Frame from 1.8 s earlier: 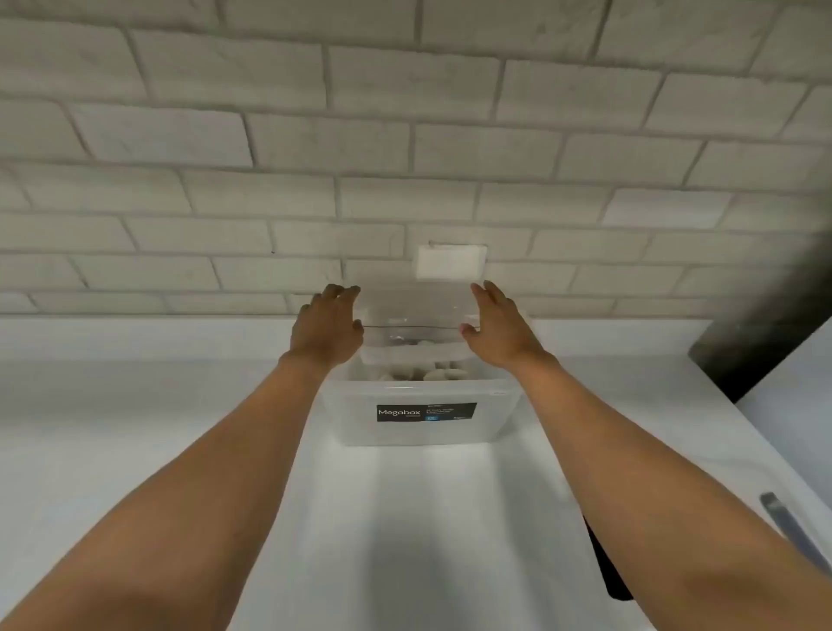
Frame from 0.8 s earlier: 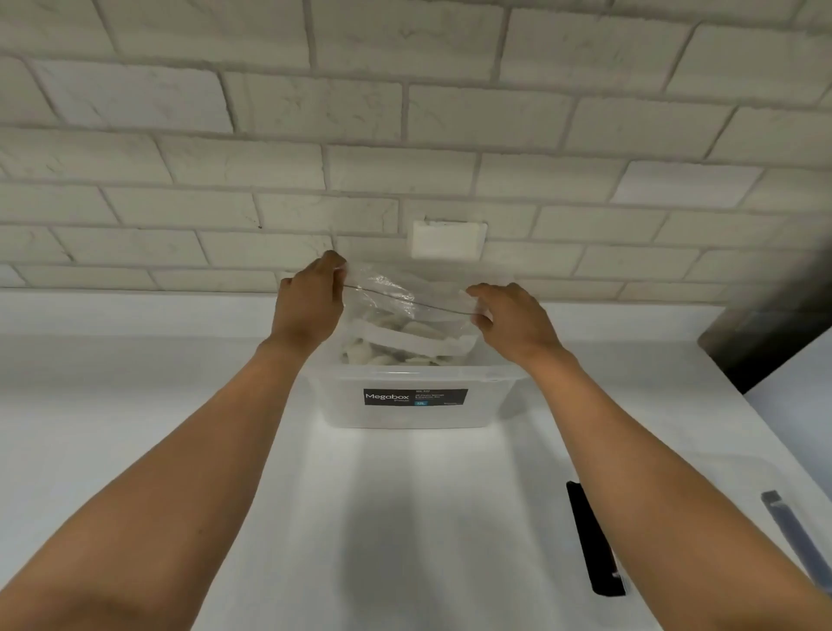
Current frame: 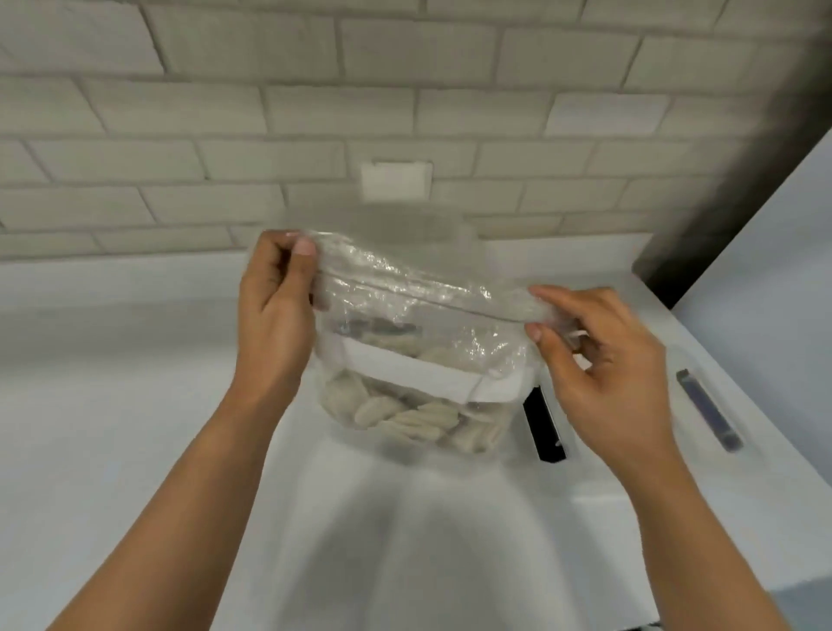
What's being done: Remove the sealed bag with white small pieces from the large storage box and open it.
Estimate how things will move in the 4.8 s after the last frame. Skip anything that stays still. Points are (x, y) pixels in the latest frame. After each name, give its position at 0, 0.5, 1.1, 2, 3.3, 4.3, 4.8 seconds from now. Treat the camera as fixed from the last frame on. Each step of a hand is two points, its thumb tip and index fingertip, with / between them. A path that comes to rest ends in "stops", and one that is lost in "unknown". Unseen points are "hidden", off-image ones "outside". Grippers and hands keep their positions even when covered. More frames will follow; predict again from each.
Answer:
clear zip bag of white pieces: (419, 354) (428, 478) (432, 507) (446, 509) (478, 510) (468, 504) (469, 485)
left hand: (305, 247)/(318, 260) (370, 366)/(381, 365) (429, 385)/(414, 382) (446, 392)/(450, 396) (490, 399)/(471, 430) (478, 470)/(466, 469) (513, 504)/(492, 484)
right hand: (538, 328)/(535, 289) (489, 482)/(497, 402) (452, 442)/(445, 436) (465, 388)/(456, 400) (488, 411)/(483, 427) (510, 474)/(510, 486) (519, 478)/(525, 479)

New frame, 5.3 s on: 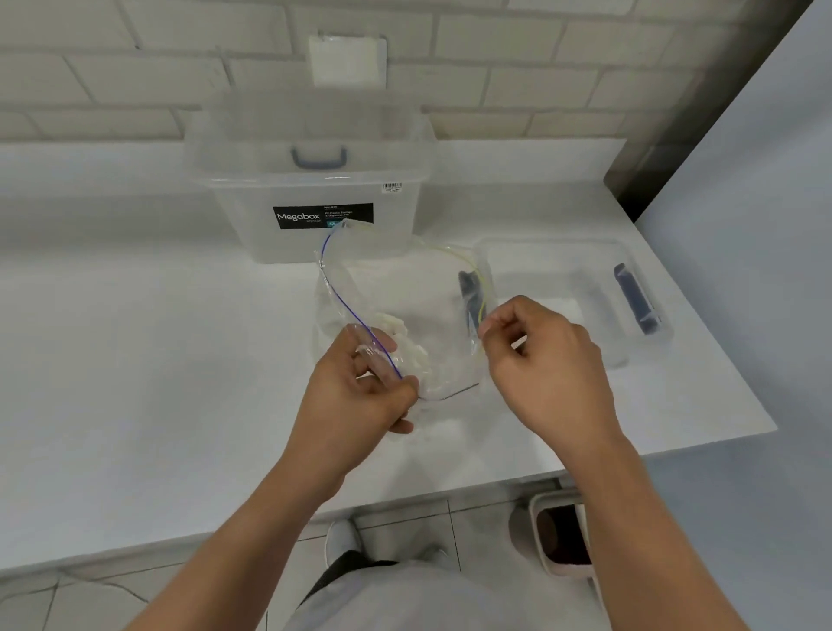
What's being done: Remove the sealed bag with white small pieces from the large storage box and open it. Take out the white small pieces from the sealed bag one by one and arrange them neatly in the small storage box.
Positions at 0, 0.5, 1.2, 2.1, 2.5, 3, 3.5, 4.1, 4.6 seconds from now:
clear zip bag of white pieces: (400, 332) (397, 348) (364, 303) (360, 357) (357, 359) (371, 366) (376, 363) (383, 372) (383, 372)
left hand: (412, 383)/(397, 352) (369, 320)/(258, 276) (277, 196)/(275, 222) (313, 365)/(340, 337) (342, 403)/(353, 294) (302, 375)/(348, 384) (328, 371)/(370, 312) (355, 387)/(364, 376) (343, 304)/(343, 308)
right hand: (492, 324)/(488, 334) (483, 337)/(474, 344) (444, 239)/(418, 226) (406, 400)/(379, 286) (400, 374)/(376, 356) (375, 394)/(394, 326) (406, 392)/(403, 338) (422, 394)/(419, 394) (424, 340)/(413, 329)

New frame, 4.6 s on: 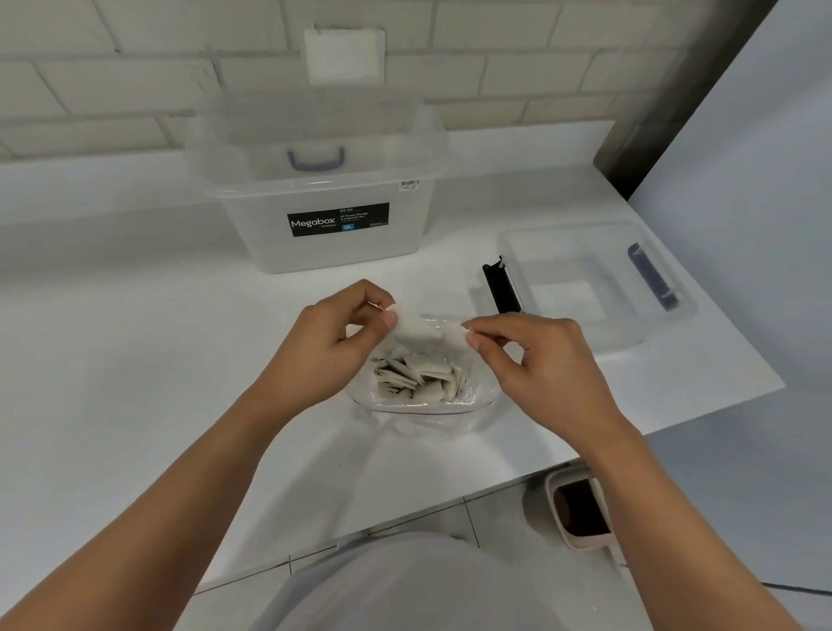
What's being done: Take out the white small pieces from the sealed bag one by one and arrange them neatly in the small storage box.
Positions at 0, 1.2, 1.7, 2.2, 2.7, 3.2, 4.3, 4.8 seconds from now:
small white sachet: (454, 336) (515, 285) (512, 276) hidden hidden hidden hidden hidden
small white sachet: (404, 323) (493, 245) (505, 247) (540, 251) (534, 269) (510, 283) hidden hidden
small white sachet: hidden hidden hidden hidden hidden hidden (443, 372) (419, 374)
left hand: (393, 311)/(393, 315) (512, 269)/(497, 246) (518, 269)/(506, 253) (544, 273)/(530, 249) (574, 326)/(528, 259) (572, 326)/(528, 257) (379, 403)/(389, 316) (395, 398)/(402, 307)
right hand: (479, 339)/(466, 330) (525, 277)/(519, 276) (518, 269)/(519, 264) (557, 241)/(547, 221) (549, 260)/(539, 259) (516, 281)/(521, 278) (480, 371)/(465, 368) (448, 378)/(423, 378)

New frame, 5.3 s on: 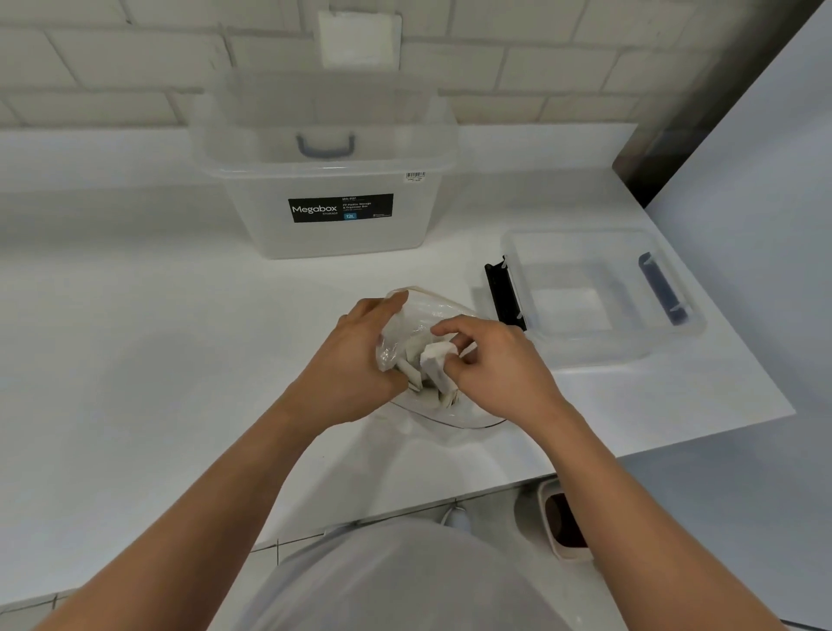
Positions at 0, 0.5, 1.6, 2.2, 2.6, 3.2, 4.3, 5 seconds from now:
clear zip bag of white pieces: (429, 364) (444, 361) (457, 356) (446, 368) (434, 358) (445, 372) (467, 356) (472, 357)
small white sachet: (438, 363) (454, 353) (522, 294) hidden hidden hidden hidden hidden
small white sachet: hidden hidden hidden hidden (423, 362) (441, 328) (526, 316) (528, 302)
left hand: (404, 375)/(404, 291) (403, 360)/(405, 284) (399, 363)/(417, 287) (393, 372)/(408, 301) (391, 371)/(417, 303) (438, 350)/(435, 329) (435, 335)/(424, 292) (438, 331)/(428, 291)
right hand: (451, 359)/(432, 338) (461, 343)/(453, 340) (521, 298)/(541, 290) (459, 351)/(455, 347) (443, 369)/(440, 377) (443, 342)/(445, 331) (535, 310)/(530, 307) (535, 299)/(530, 298)

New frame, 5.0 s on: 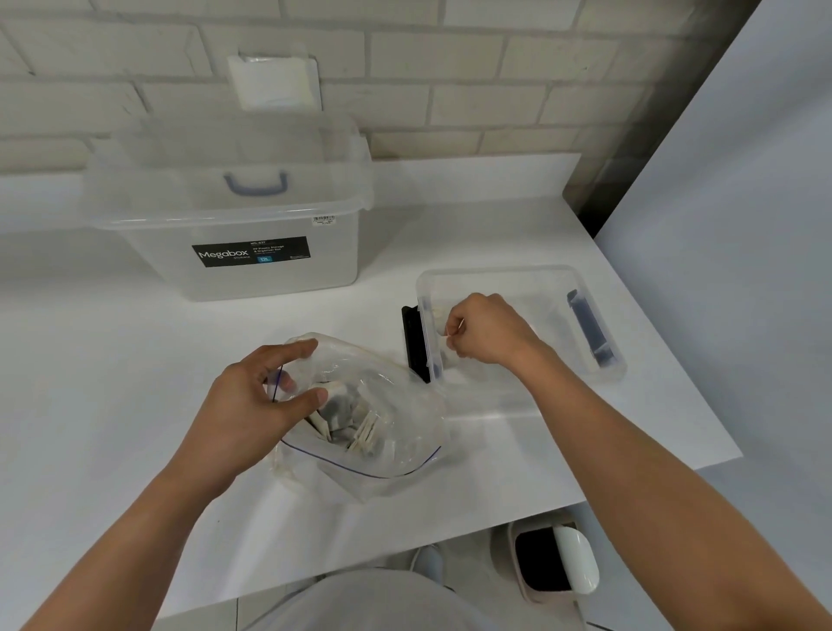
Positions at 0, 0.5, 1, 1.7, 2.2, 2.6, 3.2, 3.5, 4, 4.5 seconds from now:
clear zip bag of white pieces: (356, 416) (353, 416) (344, 423) (331, 426) (337, 438) (335, 440) (326, 442) (332, 442) (328, 448) (339, 438)
small white sachet: hidden hidden hidden (336, 425) (332, 402) (329, 391) (326, 394) (346, 389) (334, 399) (401, 350)
small white sachet: hidden hidden hidden hidden hidden hidden hidden (309, 398) (304, 408) (326, 401)
left hand: (326, 387)/(318, 343) (324, 390)/(315, 344) (291, 425)/(325, 374) (330, 456)/(332, 402) (327, 422)/(328, 407) (327, 417)/(318, 405) (320, 419)/(307, 420) (315, 410)/(306, 414) (319, 423)/(315, 415) (320, 416)/(316, 412)
right hand: (457, 340)/(452, 339) (448, 346)/(453, 336) (358, 399)/(344, 396) (350, 422)/(344, 427) (339, 393)/(345, 372) (348, 396)/(353, 375) (345, 394)/(338, 364) (359, 393)/(363, 385) (331, 424)/(346, 402) (429, 339)/(419, 327)

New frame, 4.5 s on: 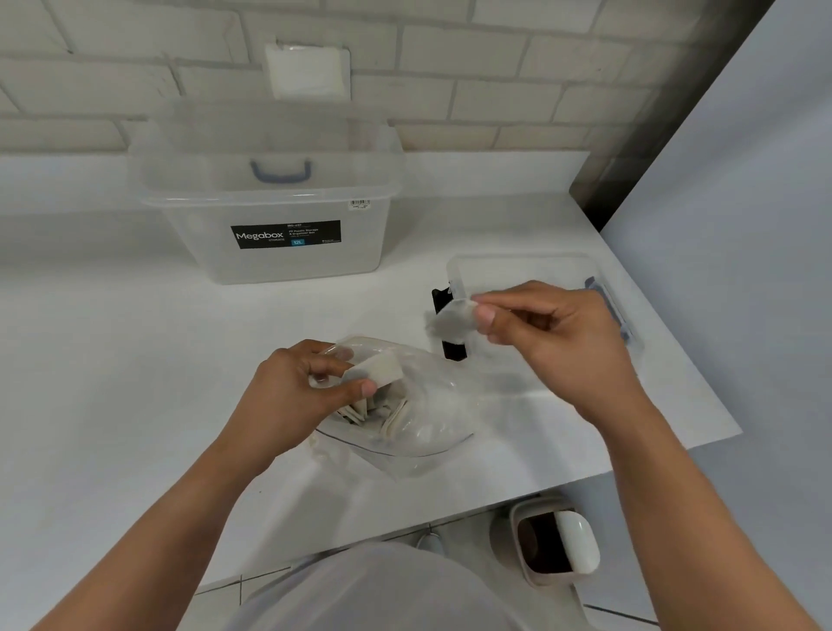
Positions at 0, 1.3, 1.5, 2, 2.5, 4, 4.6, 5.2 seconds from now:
small white sachet: (377, 371) (377, 385) (376, 377) (389, 357) (399, 372) (479, 337) hidden hidden
left hand: (374, 384)/(366, 382) (387, 400)/(379, 391) (389, 401)/(376, 375) (374, 380)/(375, 374) (375, 383)/(381, 378) (366, 368)/(370, 337) (321, 406)/(373, 396) (365, 444)/(376, 390)
right hand: (483, 310)/(474, 298) (396, 379)/(380, 365) (399, 375)/(392, 374) (386, 386)/(388, 354) (420, 352)/(413, 357) (481, 331)/(484, 332) (397, 415)/(385, 416) (404, 406)/(378, 409)

